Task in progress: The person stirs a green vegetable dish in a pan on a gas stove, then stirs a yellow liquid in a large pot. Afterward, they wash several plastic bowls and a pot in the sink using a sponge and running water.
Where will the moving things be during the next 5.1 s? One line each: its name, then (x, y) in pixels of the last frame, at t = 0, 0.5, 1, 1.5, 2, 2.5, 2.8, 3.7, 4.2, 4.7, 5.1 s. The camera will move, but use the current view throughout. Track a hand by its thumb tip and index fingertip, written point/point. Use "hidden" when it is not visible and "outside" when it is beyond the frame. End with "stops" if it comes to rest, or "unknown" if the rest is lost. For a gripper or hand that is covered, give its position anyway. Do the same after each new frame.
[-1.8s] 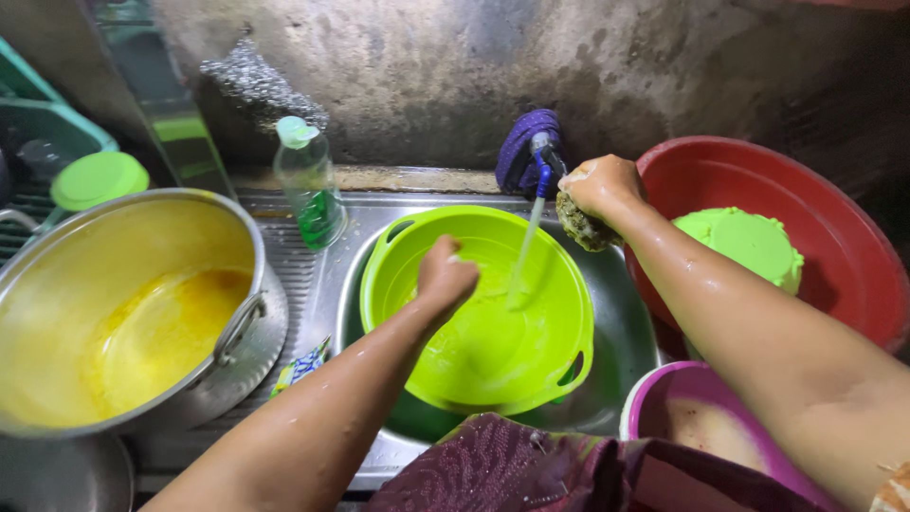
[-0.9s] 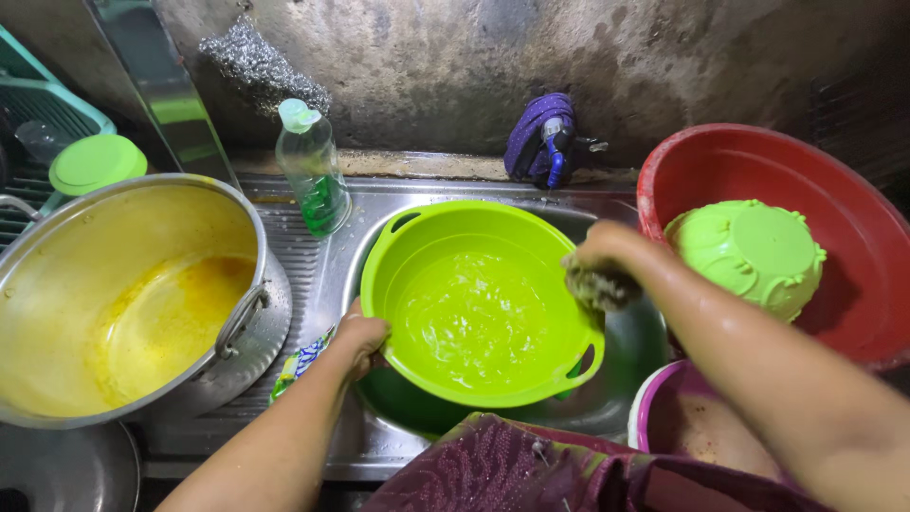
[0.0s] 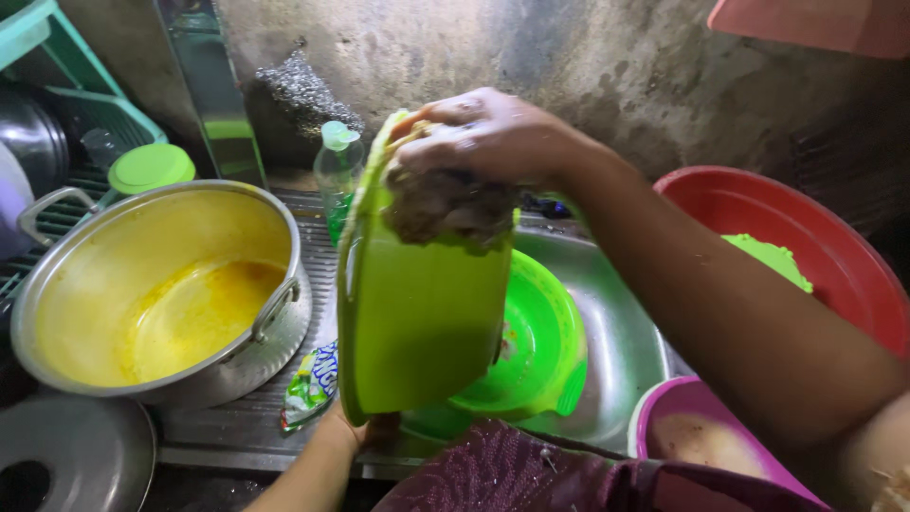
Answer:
lime green plastic basin with handles: (422, 292) (451, 272) (501, 251) (564, 281) (571, 285) (551, 279) (575, 284) (481, 238) (469, 232) (500, 295) (516, 312)
worn brownish sponge: (444, 206) (528, 214) (554, 211) (466, 241) (447, 263) (425, 311) (446, 237) (543, 272) (529, 287) (545, 243) (430, 355)
left hand: (389, 362)/(410, 364) (401, 366)/(417, 355) (428, 322)/(438, 310) (456, 356)/(468, 349) (450, 360)/(464, 345) (441, 362)/(457, 346) (452, 367)/(467, 354) (413, 314)/(411, 302) (404, 312)/(406, 308) (402, 338)/(402, 306) (417, 355)/(411, 324)
right hand: (419, 159)/(402, 142) (504, 176)/(490, 155) (537, 207)/(545, 197) (451, 255)/(450, 240) (441, 266)/(431, 253) (428, 297)/(412, 280) (443, 219)/(447, 203) (521, 306)/(519, 289) (504, 316)/(508, 300) (552, 277)/(536, 271) (446, 382)/(427, 365)

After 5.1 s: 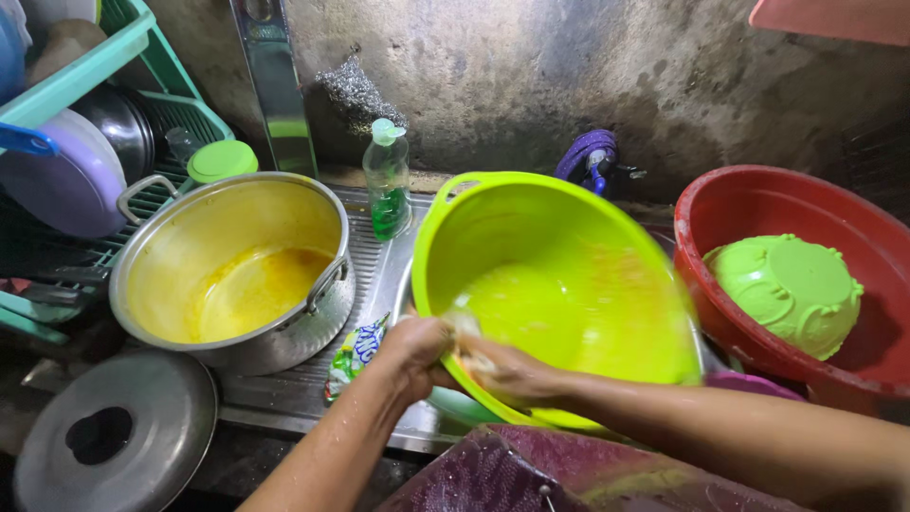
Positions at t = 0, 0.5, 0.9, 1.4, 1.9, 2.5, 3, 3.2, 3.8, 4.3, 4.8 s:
lime green plastic basin with handles: (552, 299) (536, 298) (546, 321) (549, 324) (557, 309) (542, 311) (540, 313) (531, 316) (558, 312) (547, 328) (540, 326)
worn brownish sponge: (466, 338) (523, 375) (449, 240) (494, 198) (520, 177) (534, 185) (512, 191) (558, 236) (423, 191) (524, 219) (562, 256)
left hand: (455, 334)/(450, 307) (456, 331)/(443, 297) (455, 324)/(457, 269) (453, 337)/(451, 256) (469, 284)/(466, 220) (430, 263)/(432, 259) (429, 268)/(428, 268) (421, 265)/(409, 261) (429, 220)/(440, 205) (413, 252)/(425, 248) (401, 257)/(412, 252)
right hand: (481, 365)/(463, 349) (510, 378)/(508, 368) (453, 249)/(447, 224) (499, 166)/(507, 160) (520, 127)/(515, 131) (524, 123)/(520, 129) (518, 140)/(523, 146) (577, 164)/(590, 182) (410, 155)/(411, 150) (518, 143)/(521, 149) (573, 191)/(583, 202)

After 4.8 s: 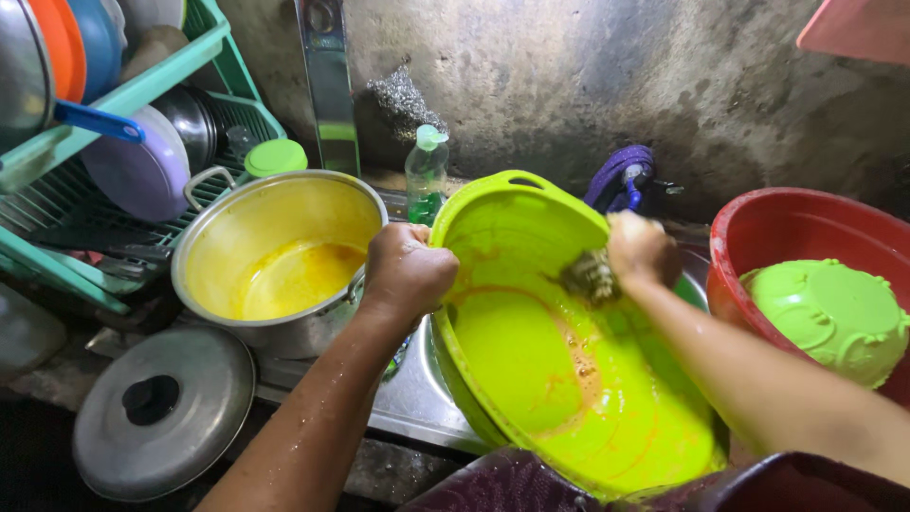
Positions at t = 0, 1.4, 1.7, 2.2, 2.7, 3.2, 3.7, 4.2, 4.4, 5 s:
lime green plastic basin with handles: (572, 338) (599, 332) (600, 355) (572, 320) (519, 306) (502, 339) (508, 337) (516, 331) (507, 332) (509, 341)
worn brownish sponge: (593, 274) (585, 262) (519, 404) (451, 290) (540, 370) (488, 432) (458, 420) (449, 380) (438, 336) (454, 275)
left hand: (440, 263)/(451, 260) (454, 289)/(456, 289) (456, 279)/(455, 300) (422, 261)/(438, 264) (410, 252)/(414, 247) (435, 281)/(438, 276) (441, 287)/(448, 277) (437, 289)/(444, 275) (428, 289)/(434, 278) (421, 290)/(424, 286)
right hand: (608, 211)/(617, 222) (586, 291)/(577, 279) (513, 398)/(517, 404) (456, 290)/(452, 298) (515, 384)/(525, 372) (492, 430)/(480, 410) (485, 441)/(474, 418) (451, 388)/(451, 382) (433, 343)/(432, 342) (440, 269)/(444, 264)

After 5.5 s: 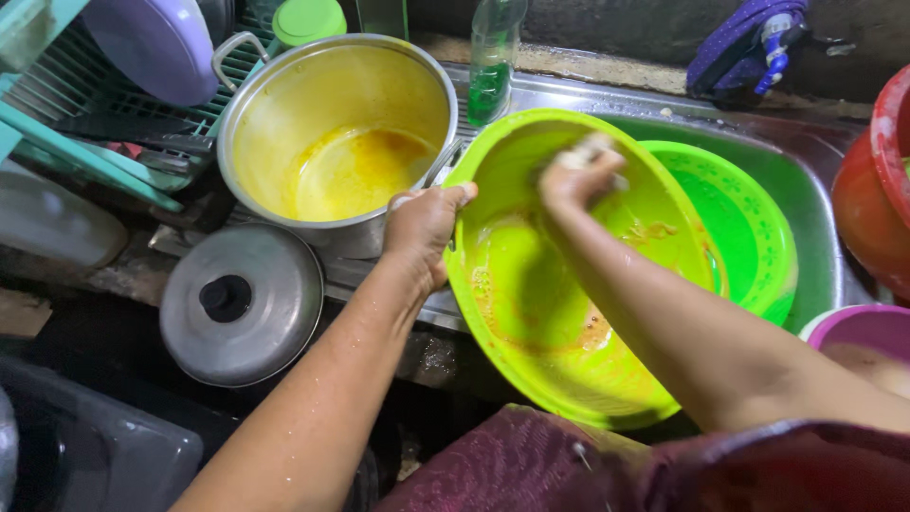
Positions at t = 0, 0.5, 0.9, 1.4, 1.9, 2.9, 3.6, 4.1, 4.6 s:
lime green plastic basin with handles: (580, 267) (577, 260) (573, 263) (572, 265) (573, 264) (577, 267) (580, 276) (585, 268) (610, 255)
worn brownish sponge: (594, 159) (591, 263) (508, 221) (480, 247) (489, 292) (510, 332) (481, 261) (525, 333) (688, 161)
left hand: (473, 183)/(471, 187) (463, 178)/(467, 179) (472, 175)/(471, 180) (474, 170)/(472, 174) (476, 176)/(478, 179) (483, 161)/(473, 174) (493, 156)/(480, 166) (505, 146)/(496, 157) (573, 99)/(537, 71)
right hand: (569, 153)/(590, 148) (589, 272)/(587, 256) (506, 233)/(506, 225) (492, 233)/(481, 235) (489, 294)/(487, 280) (520, 355)/(501, 332) (482, 262)/(482, 243) (515, 318)/(505, 336) (669, 245)/(652, 182)

